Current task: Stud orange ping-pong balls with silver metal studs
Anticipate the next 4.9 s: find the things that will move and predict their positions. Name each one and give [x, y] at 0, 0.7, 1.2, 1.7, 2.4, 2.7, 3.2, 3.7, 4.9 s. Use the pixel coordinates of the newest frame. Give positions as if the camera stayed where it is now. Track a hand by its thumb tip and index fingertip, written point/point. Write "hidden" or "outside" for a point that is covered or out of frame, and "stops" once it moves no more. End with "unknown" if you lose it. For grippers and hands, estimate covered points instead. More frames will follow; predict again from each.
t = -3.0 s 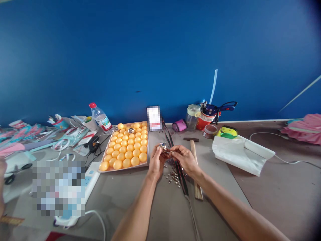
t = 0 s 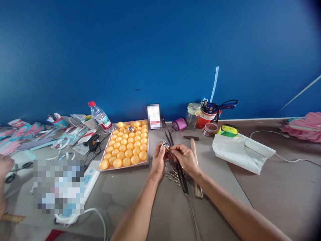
silver-studded ping-pong ball: [166, 147] [167, 149] [167, 150] [167, 149] [161, 146] [160, 146] [159, 146] [162, 145] [166, 147]
left hand: [164, 147]/[166, 145] [165, 148]/[167, 146] [168, 148]/[167, 146] [167, 149]/[167, 147] [160, 146]/[159, 144] [157, 144]/[158, 139] [156, 144]/[157, 139] [159, 144]/[165, 144] [166, 148]/[167, 146]
right hand: [171, 150]/[172, 150] [170, 151]/[171, 153] [171, 151]/[174, 152] [170, 150]/[174, 152] [170, 158]/[170, 160] [168, 161]/[167, 156] [172, 157]/[170, 159] [174, 147]/[173, 148] [170, 150]/[173, 152]

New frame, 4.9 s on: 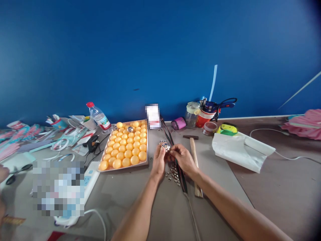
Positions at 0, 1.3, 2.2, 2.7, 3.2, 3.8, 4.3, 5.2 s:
left hand: [165, 148]/[167, 146] [162, 147]/[158, 140] [166, 149]/[161, 144] [162, 146]/[161, 144] [162, 146]/[161, 144] [162, 146]/[159, 146] [162, 146]/[161, 147] [169, 149]/[165, 148]
right hand: [170, 150]/[173, 152] [175, 152]/[168, 151] [175, 147]/[172, 146] [173, 149]/[173, 148] [171, 150]/[169, 148] [175, 145]/[176, 146] [170, 150]/[171, 149] [173, 150]/[173, 151]

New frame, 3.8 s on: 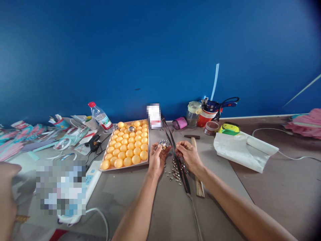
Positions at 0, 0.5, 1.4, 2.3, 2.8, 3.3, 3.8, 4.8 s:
left hand: [162, 145]/[160, 145] [163, 145]/[162, 146] [170, 148]/[166, 147] [160, 144]/[159, 145] [160, 144]/[159, 144] [159, 145]/[158, 144] [161, 145]/[159, 143] [166, 147]/[165, 144]
right hand: [176, 145]/[177, 146] [171, 149]/[172, 149] [174, 149]/[174, 150] [171, 158]/[170, 156] [169, 165]/[169, 162] [168, 160]/[164, 154] [175, 151]/[171, 152] [173, 151]/[171, 152]

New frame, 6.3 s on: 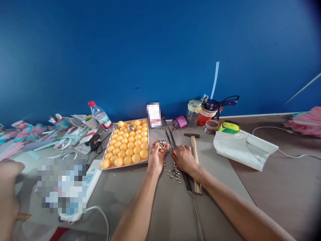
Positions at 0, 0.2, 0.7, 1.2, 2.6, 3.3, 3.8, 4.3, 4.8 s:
silver-studded ping-pong ball: [162, 145] [162, 145] [162, 144] [163, 143] [164, 145] [166, 144] [168, 145] [169, 146] [163, 143]
left hand: [160, 143]/[160, 141] [159, 143]/[159, 141] [159, 143]/[159, 141] [160, 143]/[159, 141] [162, 144]/[162, 141] [165, 145]/[164, 140] [168, 147]/[166, 141] unknown
right hand: [173, 155]/[173, 157] [168, 161]/[169, 157] [166, 163]/[166, 160] [168, 159]/[168, 161] [172, 148]/[172, 146] [171, 148]/[172, 147] [172, 148]/[173, 150] [172, 147]/[175, 149] [170, 160]/[169, 158]

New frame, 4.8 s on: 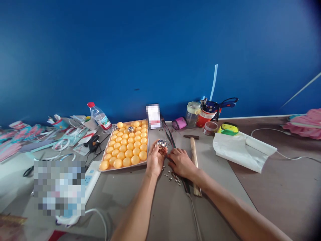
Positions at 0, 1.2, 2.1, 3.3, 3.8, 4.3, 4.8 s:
silver-studded ping-pong ball: [162, 145] [163, 145] [165, 145] [169, 148] [169, 148] [168, 147] [162, 145]
left hand: [159, 145]/[158, 140] [160, 145]/[159, 140] [163, 146]/[163, 141] [168, 148]/[168, 144] unknown
right hand: [169, 162]/[168, 160] [170, 159]/[168, 159] [172, 148]/[173, 148] [172, 151]/[173, 151] [173, 152]/[175, 152] [172, 150]/[175, 151] [174, 149]/[173, 150]

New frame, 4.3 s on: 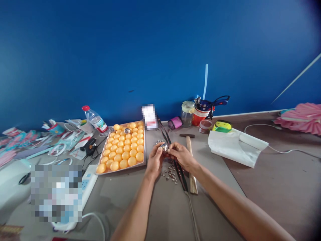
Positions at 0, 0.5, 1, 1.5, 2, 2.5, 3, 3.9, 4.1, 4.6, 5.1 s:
silver-studded ping-pong ball: [164, 147] [158, 145] [158, 145] [159, 145] [159, 145] [161, 145] [163, 147] [165, 150] [166, 149] [159, 146] [154, 150]
right hand: [168, 150]/[171, 151] [170, 149]/[170, 149] [165, 162]/[163, 163] [168, 159]/[167, 160] [171, 150]/[170, 150] [170, 145]/[173, 147] [170, 147]/[171, 148] [169, 150]/[169, 151] [168, 150]/[170, 151] [178, 140]/[180, 143] [177, 141]/[178, 144]

